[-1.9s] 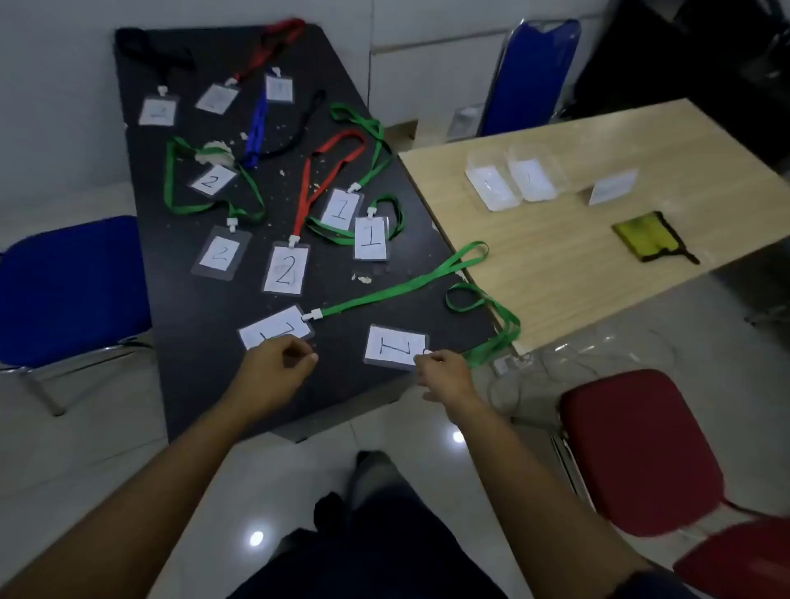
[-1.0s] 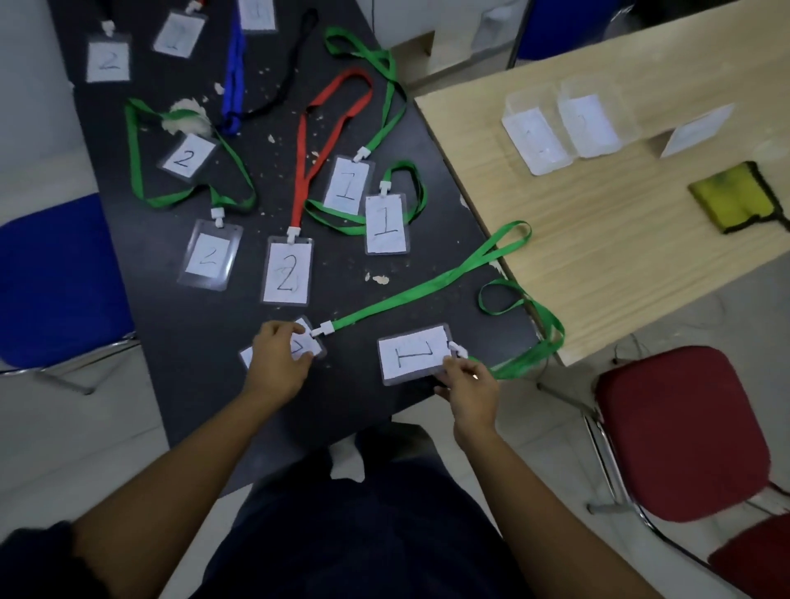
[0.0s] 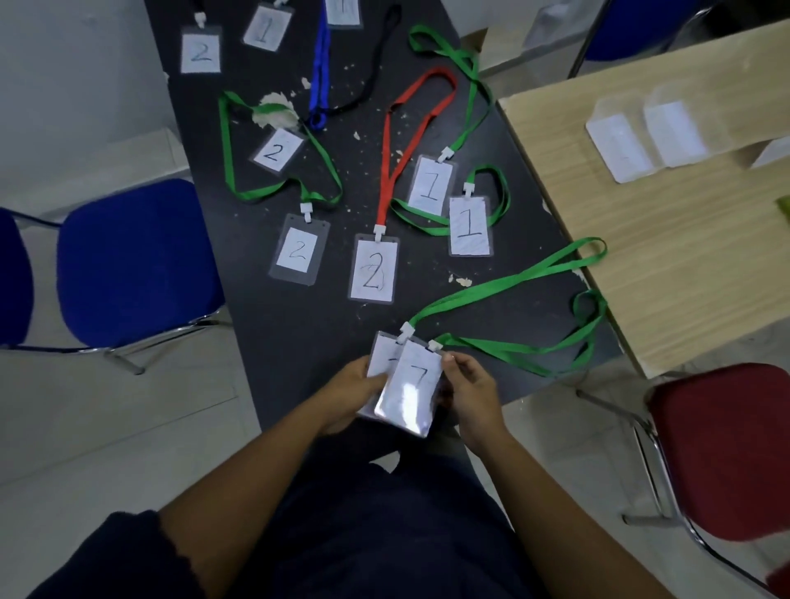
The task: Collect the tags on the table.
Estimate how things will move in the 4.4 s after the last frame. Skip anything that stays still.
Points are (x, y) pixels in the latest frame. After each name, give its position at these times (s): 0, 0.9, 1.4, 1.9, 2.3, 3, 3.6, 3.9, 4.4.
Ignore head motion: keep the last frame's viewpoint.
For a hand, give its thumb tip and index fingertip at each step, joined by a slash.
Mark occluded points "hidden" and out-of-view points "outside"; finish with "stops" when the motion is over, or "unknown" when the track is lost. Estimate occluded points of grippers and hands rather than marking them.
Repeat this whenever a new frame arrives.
tag 1 with green lanyard: (411, 388) (324, 376) (315, 367) (306, 360) (308, 358) hidden hidden hidden hidden
tag 2 with red lanyard: (374, 269) (374, 269) (376, 270) (369, 260) (351, 302) (372, 345) (384, 312) (381, 314) (363, 318)
tag 1 with green lanyard: (469, 226) (469, 226) (469, 226) (469, 226) (469, 226) (469, 226) (475, 224) (467, 236) (429, 240)
left hand: (400, 374)/(400, 364) (293, 333)/(341, 347) (279, 328)/(330, 339) (264, 324)/(319, 333) (268, 319)/(324, 328) (337, 297)/(390, 310) (340, 273)/(404, 285) (336, 274)/(403, 290) (312, 280)/(381, 290)
right hand: (444, 356)/(438, 359) (334, 345)/(347, 338) (394, 249)/(407, 245) (395, 239)/(392, 234) (375, 276)/(369, 271) (391, 309)/(394, 309) (471, 234)/(499, 226) (479, 244)/(492, 236) (456, 249)/(453, 239)

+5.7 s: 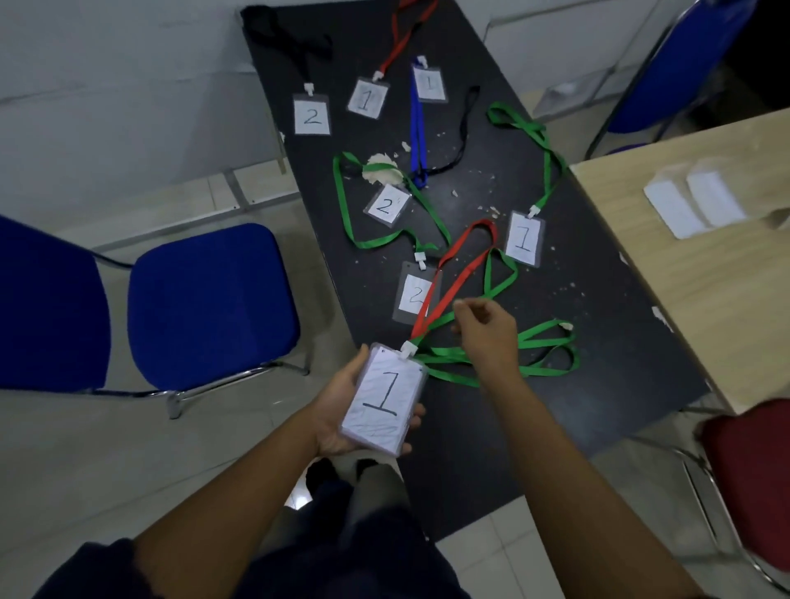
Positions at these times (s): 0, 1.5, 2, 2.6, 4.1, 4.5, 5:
tag 1 with green lanyard: (384, 399) (358, 308) (347, 297) (349, 287) (355, 246) (364, 238) (382, 233)
tag 2 with green lanyard: (417, 294) (419, 239) (400, 261) (400, 266) (372, 250) (376, 254) (373, 260)
left hand: (374, 344)/(425, 388) (361, 261)/(395, 306) (354, 250)/(383, 299) (353, 240)/(384, 285) (353, 231)/(365, 240) (361, 221)/(374, 231) (375, 233)/(386, 232)
right hand: (458, 302)/(457, 311) (454, 202)/(452, 208) (409, 255)/(437, 242) (401, 269)/(426, 234) (381, 218)/(390, 207) (384, 253)/(388, 246) (451, 244)/(446, 250)

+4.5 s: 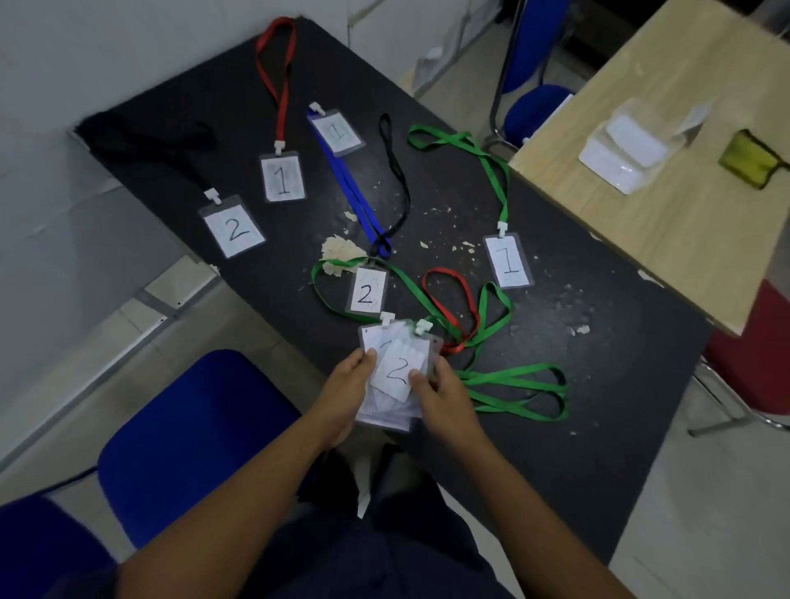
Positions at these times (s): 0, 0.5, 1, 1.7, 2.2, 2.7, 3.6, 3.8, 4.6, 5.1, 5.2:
tag 1 with green lanyard: (384, 364) (394, 344) (402, 325) (385, 333) hidden hidden hidden hidden hidden hidden hidden
tag 2 with green lanyard: (399, 369) (396, 371) (401, 348) (384, 358) hidden hidden hidden hidden hidden hidden hidden
tag 1 with green lanyard: (507, 261) (507, 261) (506, 256) (490, 245) (389, 360) (376, 375) (372, 378) (372, 378) (364, 369) (361, 357) (359, 354)
tag 2 with thin black lanyard: (368, 291) (368, 291) (368, 291) (368, 291) (368, 291) (368, 291) (368, 292) (368, 292) (379, 277) (404, 234) (398, 263)
left hand: (373, 350)/(390, 351) (390, 350)/(397, 341) (395, 328)/(403, 315) (377, 337)/(386, 327) (361, 342)/(378, 342) (362, 366)/(372, 359) (357, 370)/(367, 361) (356, 369)/(366, 360) (348, 363)/(358, 353) (348, 350)/(358, 341) (345, 347)/(357, 338)
right hand: (413, 372)/(410, 358) (463, 319)/(459, 325) (499, 267)/(537, 261) (508, 254)/(501, 251) (414, 364)/(406, 363) (410, 279)/(410, 288) (392, 276)/(390, 278) (376, 276)/(394, 270) (377, 269)/(395, 256) (421, 210)/(419, 202) (416, 237)/(412, 230)

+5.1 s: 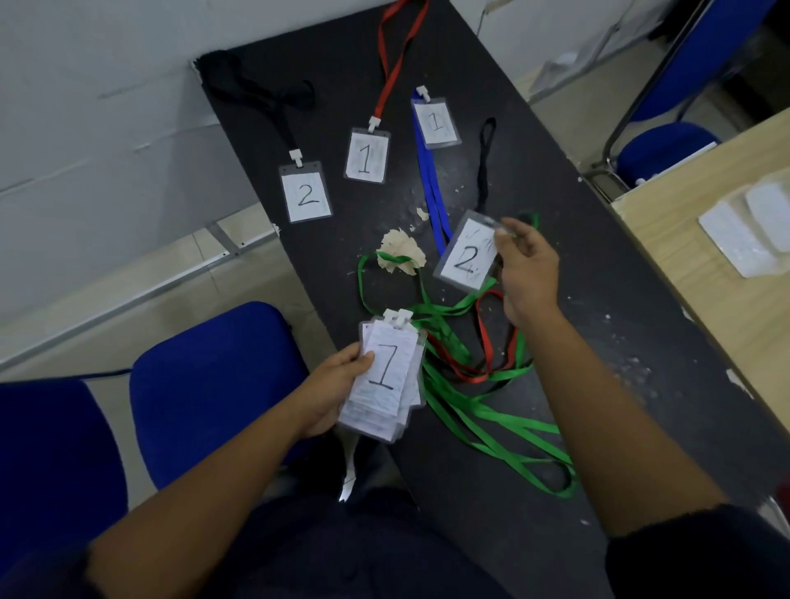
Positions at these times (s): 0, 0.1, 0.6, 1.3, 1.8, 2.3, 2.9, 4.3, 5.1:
tag 2 with thin black lanyard: (470, 253) (454, 283) (375, 349) (305, 276) (290, 267) (290, 268) hidden hidden hidden
tag 2 with wide black lanyard: (305, 193) (305, 193) (305, 193) (305, 193) (304, 191) (314, 180) (352, 229) (326, 221) hidden
tag 1 with red lanyard: (367, 156) (367, 156) (367, 156) (367, 156) (367, 156) (367, 156) (367, 156) (389, 143) (344, 218)
left hand: (374, 354)/(388, 348) (372, 350)/(387, 345) (361, 328)/(380, 327) (298, 263)/(315, 258) (282, 257)/(295, 256) (281, 259)/(294, 257) (320, 231)/(337, 229) (317, 212)/(325, 211) (332, 204)/(349, 210)
right hand: (497, 233)/(498, 225) (482, 262)/(480, 252) (404, 324)/(406, 316) (357, 191)/(358, 189) (294, 202)/(346, 184) (310, 191)/(340, 178) (349, 234)/(367, 212) (390, 152)/(395, 144) (359, 216)/(372, 211)

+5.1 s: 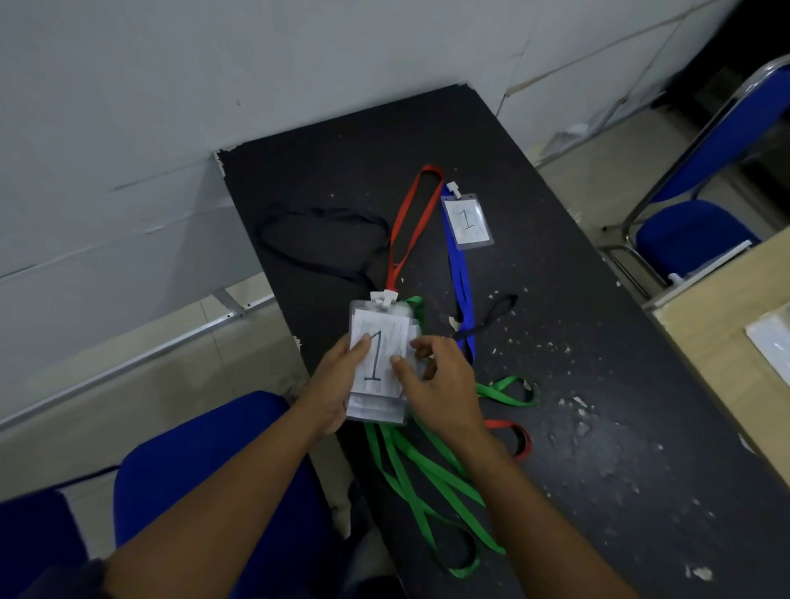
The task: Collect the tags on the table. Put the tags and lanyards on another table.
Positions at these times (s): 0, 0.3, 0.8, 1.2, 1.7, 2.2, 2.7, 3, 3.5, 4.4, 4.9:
tag 1 with red lanyard: (379, 352) (374, 336) (377, 328) (378, 332) (378, 365) hidden hidden hidden hidden hidden hidden
tag 1 with blue lanyard: (468, 221) (468, 221) (472, 215) (470, 237) (437, 312) (400, 463) outside outside outside outside outside
stack of tags with lanyards: hidden hidden hidden hidden hidden (380, 507) outside outside outside outside outside
left hand: (365, 333)/(382, 334) (363, 320)/(374, 317) (364, 312)/(375, 307) (367, 316)/(376, 311) (369, 350)/(380, 343) (365, 443)/(383, 430) (436, 576)/(467, 583) outside outside outside outside
right hand: (397, 354)/(410, 345) (445, 275)/(450, 276) (456, 232)/(494, 221) (473, 241)/(488, 240) (441, 324)/(454, 304) (401, 484)/(425, 444) outside outside outside outside outside

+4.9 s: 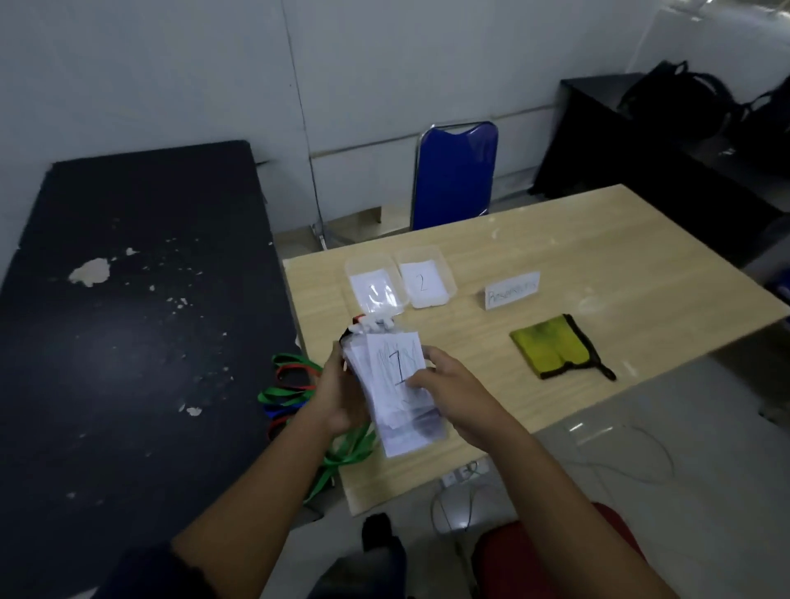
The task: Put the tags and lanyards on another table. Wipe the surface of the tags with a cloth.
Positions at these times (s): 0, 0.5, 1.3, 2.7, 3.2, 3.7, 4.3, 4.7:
tag 1 with blue lanyard: (399, 368) (394, 351) (386, 396) (373, 397) (390, 378) (417, 362) stops
stack of tags with lanyards: (396, 390) (392, 364) (387, 391) (375, 390) stops
yellow cloth with black trim: (555, 346) (555, 346) (555, 346) (555, 346) (555, 346) (555, 346) (547, 346) (511, 349)
left hand: (347, 336)/(394, 350) (316, 254)/(348, 276) (293, 289)/(329, 298) (355, 401)/(340, 398) (358, 357)/(389, 361) (389, 340)/(419, 345) (402, 337)/(431, 344) (399, 340)/(423, 344)
right hand: (412, 378)/(401, 357) (407, 360)/(393, 336) (397, 396)/(389, 384) (389, 386)/(387, 388) (407, 366)/(403, 366) (498, 340)/(493, 329) (532, 345)/(527, 333) (519, 330)/(508, 325)

